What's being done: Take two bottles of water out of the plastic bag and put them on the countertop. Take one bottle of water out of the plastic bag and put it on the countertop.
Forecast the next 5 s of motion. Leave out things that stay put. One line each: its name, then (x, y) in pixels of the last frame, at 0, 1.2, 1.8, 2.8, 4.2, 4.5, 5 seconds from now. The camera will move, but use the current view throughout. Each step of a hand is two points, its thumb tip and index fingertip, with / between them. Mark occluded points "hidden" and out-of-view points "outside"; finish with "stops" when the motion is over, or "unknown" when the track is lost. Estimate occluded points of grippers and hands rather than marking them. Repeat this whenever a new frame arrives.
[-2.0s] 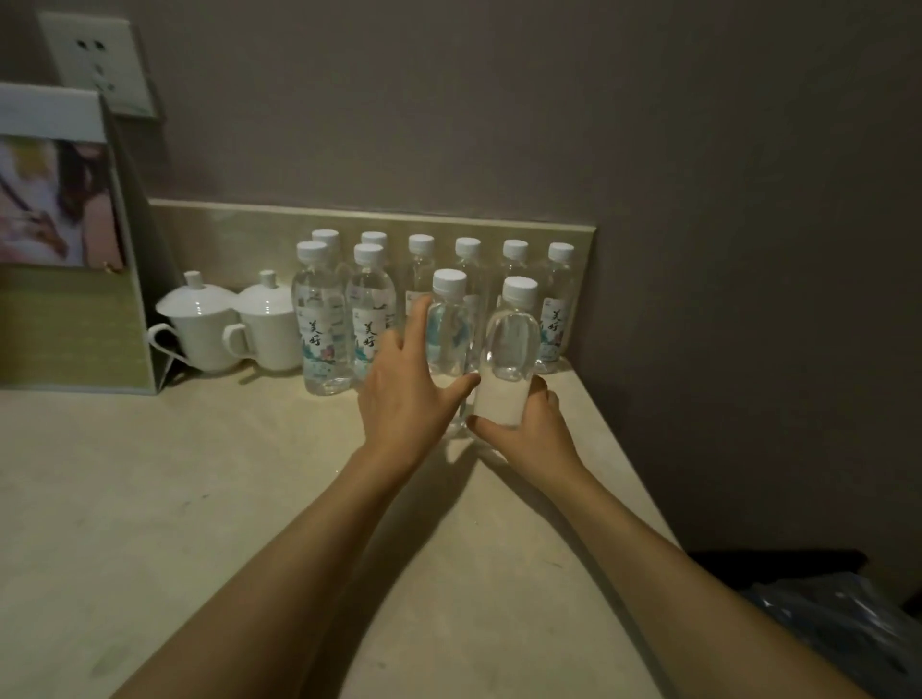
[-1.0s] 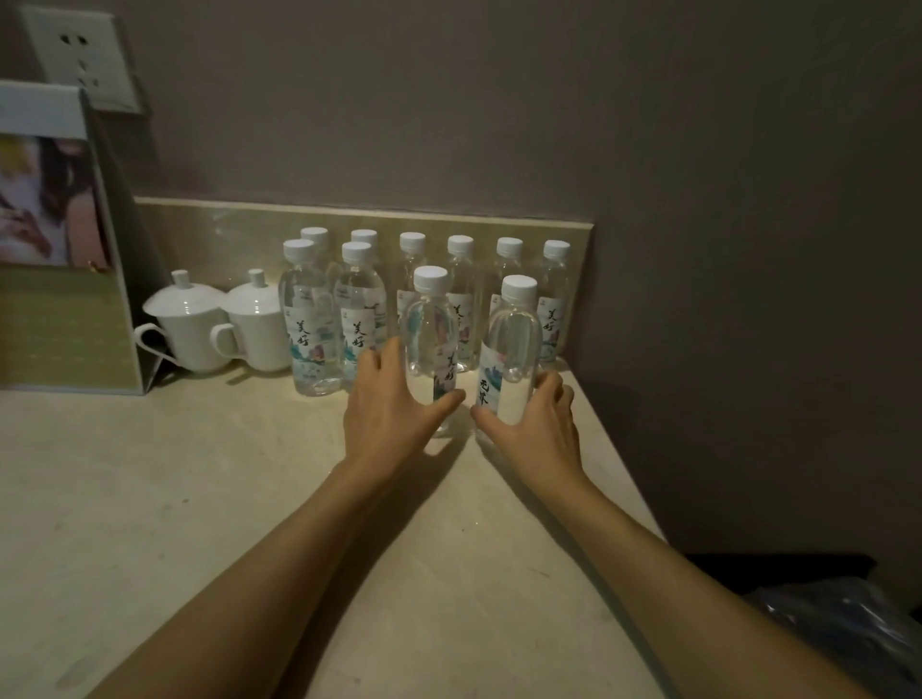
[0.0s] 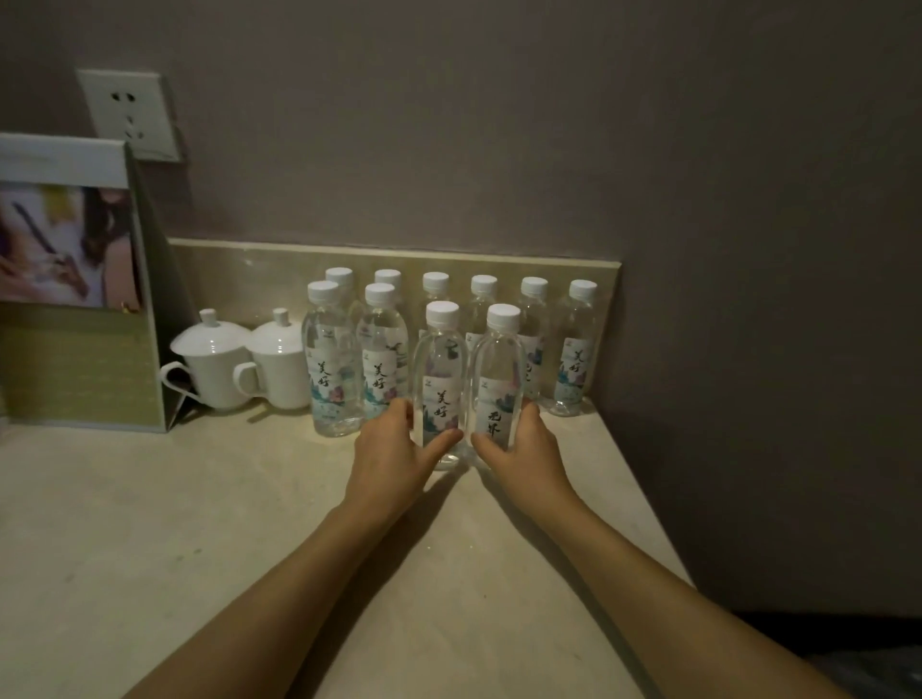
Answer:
clear water bottle with white cap: (439, 383) (436, 369) (435, 361) (434, 362) hidden hidden hidden
clear water bottle with white cap: (496, 386) (489, 369) (487, 363) (487, 365) hidden hidden hidden
left hand: (458, 428)/(431, 411) (445, 415)/(413, 423) (444, 406)/(414, 415) (443, 402)/(420, 425) outside outside outside
right hand: (474, 432)/(500, 401) (468, 421)/(500, 409) (466, 415)/(501, 400) (467, 415)/(499, 405) outside outside outside

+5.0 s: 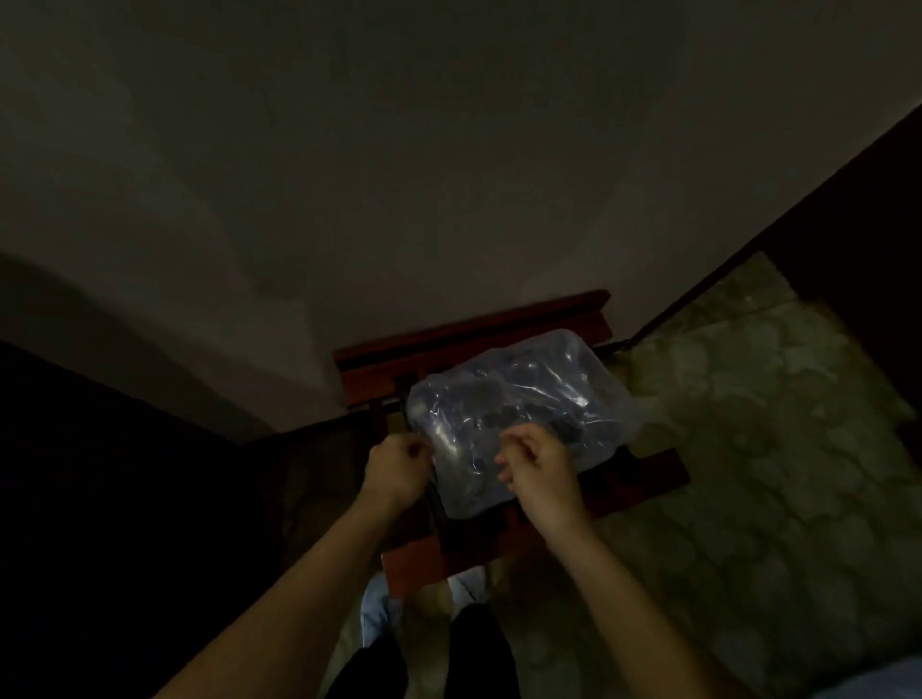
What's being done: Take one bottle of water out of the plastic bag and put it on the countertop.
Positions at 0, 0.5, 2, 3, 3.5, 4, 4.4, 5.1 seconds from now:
clear water bottle with white cap: (445, 451) (445, 451) (435, 452) (377, 435) (270, 340) (44, 331) hidden hidden
clear plastic bag: (521, 418) (523, 413) (520, 406) (520, 398) outside stops
left hand: (425, 448)/(435, 457) (439, 466)/(448, 467) (445, 455)/(444, 472) (369, 445)/(377, 473) (290, 423)/(241, 425) outside unknown
right hand: (503, 437)/(496, 439) (479, 442)/(479, 424) (479, 461)/(481, 443) (413, 408)/(419, 420) (190, 343)/(257, 342) outside/(0, 321) unknown

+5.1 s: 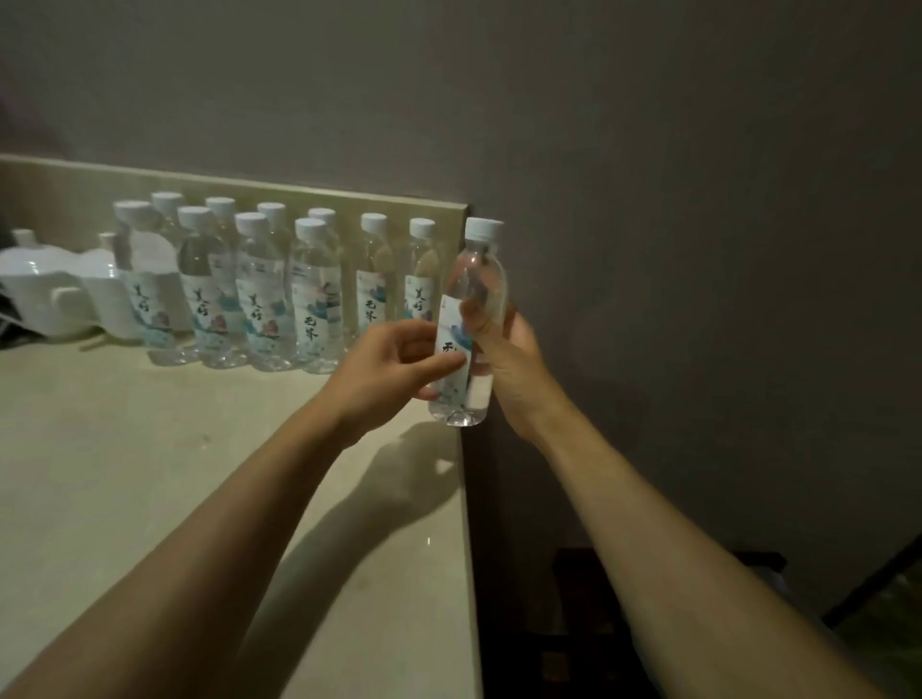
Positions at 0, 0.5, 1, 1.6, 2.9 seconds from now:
clear water bottle with white cap: (470, 324) (396, 323) (372, 309) (366, 302) (365, 298)
left hand: (460, 351)/(467, 336) (399, 345)/(385, 336) (369, 327)/(359, 326) (357, 323)/(353, 331) (350, 319)/(351, 335)
right hand: (455, 301)/(455, 291) (384, 342)/(404, 323) (357, 322)/(377, 310) (352, 317)/(371, 303) (350, 310)/(381, 298)

